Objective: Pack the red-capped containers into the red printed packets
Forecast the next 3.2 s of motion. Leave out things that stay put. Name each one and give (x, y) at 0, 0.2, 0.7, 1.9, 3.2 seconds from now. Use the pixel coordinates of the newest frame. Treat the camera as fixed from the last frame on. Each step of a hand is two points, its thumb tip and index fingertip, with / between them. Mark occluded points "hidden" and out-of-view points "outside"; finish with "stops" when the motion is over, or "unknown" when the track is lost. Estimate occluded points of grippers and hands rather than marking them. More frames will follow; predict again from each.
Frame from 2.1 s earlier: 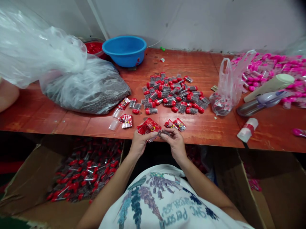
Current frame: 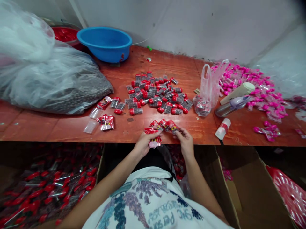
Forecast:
bunch of red printed packets: (153, 135) (152, 133) (145, 131) (135, 132) (136, 133)
red printed packet: (171, 126) (178, 126) stops
left hand: (161, 134)/(158, 128) (158, 133)/(155, 125) (151, 127)/(149, 126) (137, 123)/(137, 123) (138, 124)/(138, 124)
right hand: (177, 132)/(176, 127) (178, 131)/(178, 126) (158, 125)/(153, 121) (149, 131)/(150, 123) (150, 131)/(151, 123)

